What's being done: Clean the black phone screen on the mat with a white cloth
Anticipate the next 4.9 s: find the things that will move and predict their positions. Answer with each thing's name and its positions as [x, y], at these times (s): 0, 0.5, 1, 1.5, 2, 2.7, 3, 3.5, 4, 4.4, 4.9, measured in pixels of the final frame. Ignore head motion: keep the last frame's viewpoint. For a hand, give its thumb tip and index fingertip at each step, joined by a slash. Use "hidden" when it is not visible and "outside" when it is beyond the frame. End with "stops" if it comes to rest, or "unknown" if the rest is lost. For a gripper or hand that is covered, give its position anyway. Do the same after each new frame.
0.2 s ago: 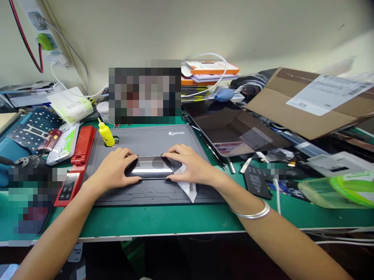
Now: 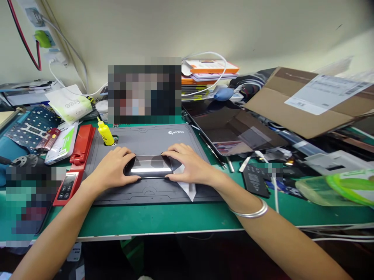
left hand: [138, 176]/[136, 159] [134, 176]/[133, 158] [135, 176]/[135, 158] [141, 180]/[145, 165] [142, 180]/[141, 162] [134, 176]/[132, 157] [133, 177]/[131, 163] [136, 177]/[133, 162] [139, 179]/[132, 166] [140, 181]/[132, 169] [138, 178]/[131, 164]
right hand: [167, 175]/[160, 157] [167, 175]/[161, 157] [167, 175]/[159, 157] [167, 175]/[160, 157] [167, 175]/[160, 157] [169, 175]/[162, 156] [171, 174]/[164, 160] [170, 176]/[164, 160] [171, 178]/[164, 163] [171, 179]/[164, 164] [175, 175]/[169, 167]

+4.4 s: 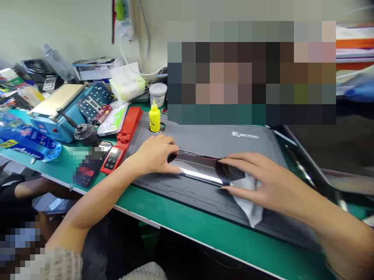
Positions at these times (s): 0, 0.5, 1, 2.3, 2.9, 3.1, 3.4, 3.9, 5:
black smartphone: [198, 168] [193, 162] stops
clear glass screen protector: [198, 167] [194, 161] stops
left hand: [179, 173]/[172, 157] [178, 169]/[173, 153] [174, 170]/[173, 152] [173, 176]/[169, 164] [173, 176]/[169, 166] [172, 175]/[168, 164] [173, 174]/[165, 164] [168, 175]/[162, 166] [165, 172]/[160, 165]
right hand: [222, 184]/[215, 164] [228, 180]/[222, 169] [230, 183]/[226, 177] [204, 192]/[196, 168] [192, 195]/[187, 169] [193, 192]/[187, 168] [193, 195]/[187, 170] [194, 195]/[188, 171] [199, 195]/[192, 168]

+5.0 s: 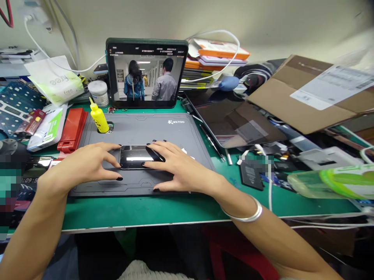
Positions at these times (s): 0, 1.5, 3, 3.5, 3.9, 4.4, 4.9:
white cloth: [186, 153] [149, 160] [145, 162] [146, 159] [147, 158] [156, 154] [152, 160]
left hand: [121, 176]/[116, 170] [121, 168]/[124, 150] stops
right hand: [155, 186]/[145, 164] [158, 173]/[150, 170] [157, 177]/[147, 168] [158, 173]/[148, 165] [158, 170]/[150, 164] [160, 165]/[155, 162] [159, 169]/[154, 167]

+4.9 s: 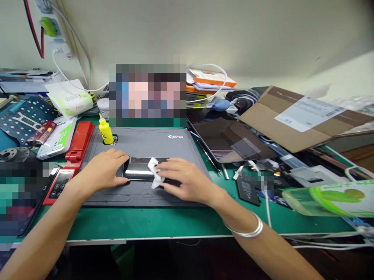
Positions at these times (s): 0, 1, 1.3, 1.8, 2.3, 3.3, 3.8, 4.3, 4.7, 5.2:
clear glass screen protector: [147, 168] [147, 168] [148, 167] [148, 168] [148, 168] [149, 167] [150, 167] [154, 168] [173, 140] [173, 139]
white cloth: [155, 172] [202, 152] stops
left hand: [125, 178]/[127, 162] [127, 177]/[128, 159] [131, 177]/[131, 160] [133, 177]/[131, 161] [133, 177]/[131, 161] [134, 176]/[132, 160] [134, 177]/[134, 158] [140, 178]/[137, 158] [135, 173]/[131, 146] [130, 178]/[128, 159]
right hand: [161, 181]/[156, 179] [170, 171]/[165, 161] [171, 170]/[167, 161] [171, 166]/[170, 160] [171, 161]/[171, 160] [175, 154]/[179, 158] [174, 157]/[174, 155] [164, 180]/[162, 158] [178, 150]/[184, 140] [181, 148]/[184, 141]

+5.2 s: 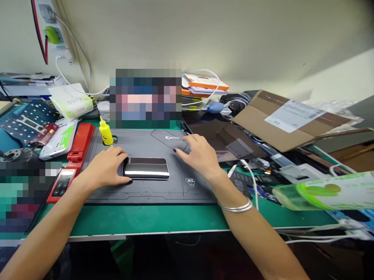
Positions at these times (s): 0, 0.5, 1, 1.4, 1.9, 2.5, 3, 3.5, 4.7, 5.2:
yellow squeeze bottle: [106, 133] [106, 133] [113, 135] [116, 130] [126, 148] [127, 153] [127, 153] [126, 147] [107, 128] [105, 129]
left hand: [130, 177]/[128, 159] [121, 149]/[114, 134] [114, 143]/[115, 140] [110, 137]/[108, 134] [121, 148]/[108, 150] [123, 154]/[113, 156] [123, 154]/[113, 156] [120, 154]/[106, 149] [112, 137]/[104, 128] [111, 136]/[104, 131]
right hand: [178, 148]/[181, 142] [179, 155]/[180, 155] [176, 154]/[177, 156] [175, 156]/[176, 159] [174, 158]/[175, 160] [174, 158]/[175, 161] [174, 159]/[174, 161] [173, 160]/[174, 162] [186, 156]/[183, 155] [199, 158]/[195, 157]

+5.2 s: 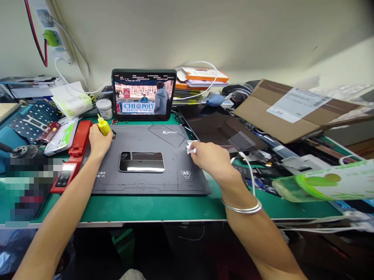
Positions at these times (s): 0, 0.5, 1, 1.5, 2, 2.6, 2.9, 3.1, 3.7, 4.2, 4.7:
white cloth: [191, 147] [188, 148] [189, 150] [155, 150] [166, 143] [165, 145] [165, 145] [165, 145] [153, 156] [146, 158] [147, 163]
left hand: [110, 133]/[102, 128] [108, 132]/[97, 122] [124, 164]/[124, 146] [123, 172]/[125, 154] [126, 173]/[126, 156] [125, 173]/[126, 155] [126, 172]/[127, 155] [126, 171]/[127, 153] [126, 173]/[126, 157] [127, 173]/[127, 158] [127, 173]/[127, 154]
right hand: [195, 152]/[192, 151] [195, 148]/[192, 148] [195, 148]/[192, 148] [168, 153]/[161, 156] [177, 148]/[174, 149] [176, 148]/[174, 149] [177, 148]/[174, 149] [176, 149]/[174, 149] [164, 160]/[160, 164] [154, 171]/[150, 164] [149, 178]/[147, 165]

